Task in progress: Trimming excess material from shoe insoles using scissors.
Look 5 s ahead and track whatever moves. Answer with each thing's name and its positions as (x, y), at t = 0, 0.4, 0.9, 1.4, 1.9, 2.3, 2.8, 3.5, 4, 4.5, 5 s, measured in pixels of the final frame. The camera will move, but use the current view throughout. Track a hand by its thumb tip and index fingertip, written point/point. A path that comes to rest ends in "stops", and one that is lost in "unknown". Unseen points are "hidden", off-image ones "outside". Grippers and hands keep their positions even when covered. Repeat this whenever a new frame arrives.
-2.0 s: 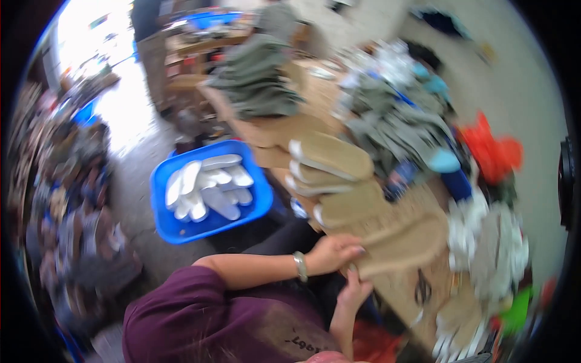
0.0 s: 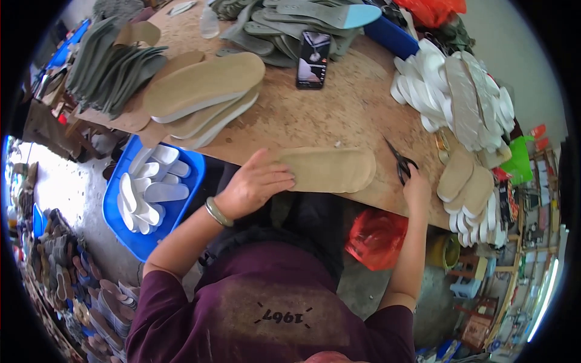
tan insole on white sole: (320, 170) (331, 160) (328, 160) (327, 157) (328, 157) (327, 156) (327, 159) (326, 157) (324, 156) (328, 159) (323, 166)
black-handled scissors: (400, 162) (424, 172) (358, 149) (333, 147) (332, 149) (339, 157) (371, 154) (349, 156) (357, 155) (366, 158) (398, 144)
left hand: (273, 186)/(286, 182) (321, 192)/(330, 173) (324, 188)/(336, 176) (324, 189)/(337, 177) (324, 186)/(338, 177) (324, 186)/(337, 177) (323, 184)/(337, 176) (324, 185)/(337, 174) (324, 184)/(337, 175) (324, 187)/(337, 176) (335, 206)/(347, 184)
right hand: (410, 180)/(411, 166) (418, 178)/(431, 161) (356, 164)/(356, 143) (344, 169)/(337, 155) (339, 154)/(335, 146) (349, 172)/(344, 161) (373, 154)/(377, 143) (352, 154)/(350, 145) (365, 156)/(363, 147) (368, 160)/(366, 150) (397, 139)/(403, 132)

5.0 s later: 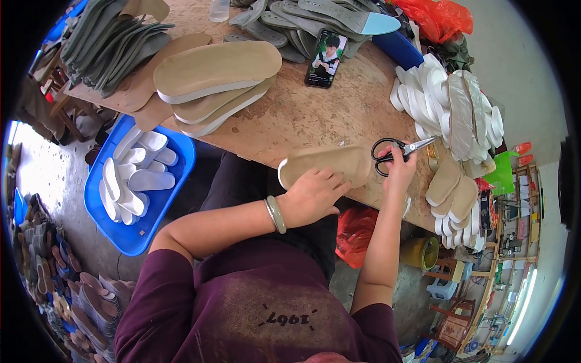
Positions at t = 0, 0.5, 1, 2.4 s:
black-handled scissors: (400, 152) (354, 159) (369, 154) (375, 123)
right hand: (395, 146)/(400, 139) (351, 162)/(348, 153) (365, 152)/(365, 144) (375, 134)/(385, 123)

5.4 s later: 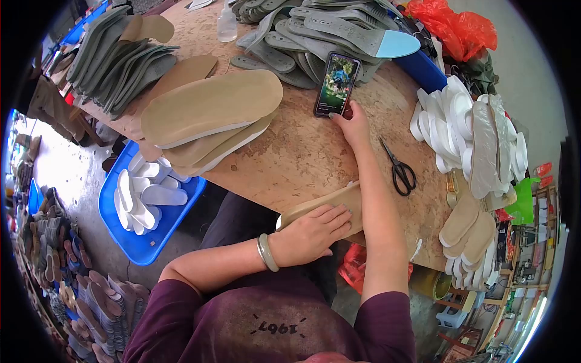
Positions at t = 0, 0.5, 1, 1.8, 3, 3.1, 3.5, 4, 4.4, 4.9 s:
tan insole on white sole: hidden hidden hidden (329, 208) (334, 205) (333, 204) (333, 206) (336, 204) stops
black-handled scissors: (399, 169) (399, 169) (399, 169) (399, 169) (395, 162) (392, 158) (394, 159) (396, 158) (402, 161) (409, 150)
right hand: (330, 116)/(341, 108) (329, 116)/(341, 108) (331, 115)/(340, 108) (343, 98)/(343, 105) (403, 171)/(402, 151) (401, 173)/(401, 151) (402, 170)/(404, 150) (398, 161)/(404, 153) (408, 167)/(407, 154) (418, 146)/(410, 134)

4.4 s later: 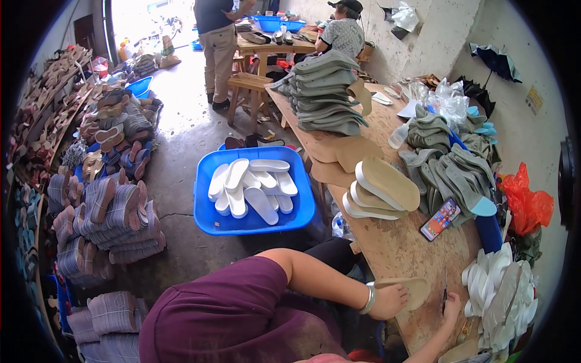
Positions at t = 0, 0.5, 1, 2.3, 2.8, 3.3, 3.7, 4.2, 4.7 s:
black-handled scissors: (445, 294) (458, 280) (461, 271) (441, 282) stops
left hand: (389, 314)/(403, 302) (394, 310)/(399, 301) (403, 300)/(408, 291) stops
right hand: (444, 303)/(448, 294) (463, 283)/(462, 274) (457, 273)/(467, 263) (435, 284)/(439, 280) (429, 286)/(434, 277) (429, 285)/(434, 275) (432, 287)/(437, 277) (430, 288)/(435, 280) (428, 286)/(432, 278)

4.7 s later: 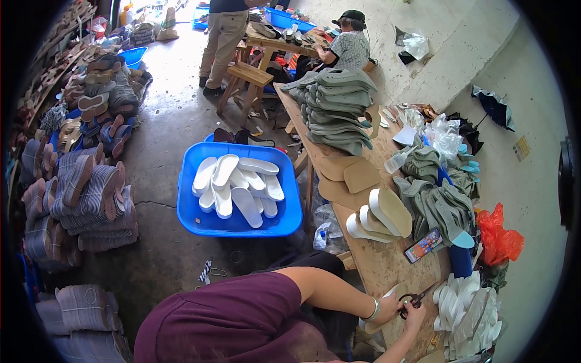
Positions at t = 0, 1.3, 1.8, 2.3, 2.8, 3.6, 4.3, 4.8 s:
black-handled scissors: (416, 300) (414, 304) (414, 303) (414, 304) (410, 298) (406, 294) stops

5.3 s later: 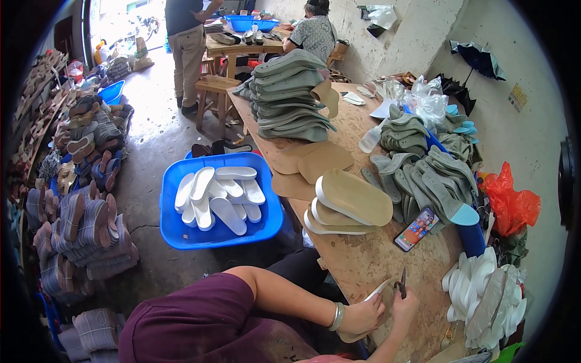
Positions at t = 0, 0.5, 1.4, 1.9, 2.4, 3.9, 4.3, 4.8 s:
black-handled scissors: (402, 285) (402, 285) (403, 284) (402, 284) (403, 283) (411, 273) stops
right hand: (398, 291)/(401, 286) (398, 291)/(401, 287) (398, 291)/(401, 285) (398, 291)/(402, 286) (398, 290)/(401, 284) (406, 283)/(406, 278) stops

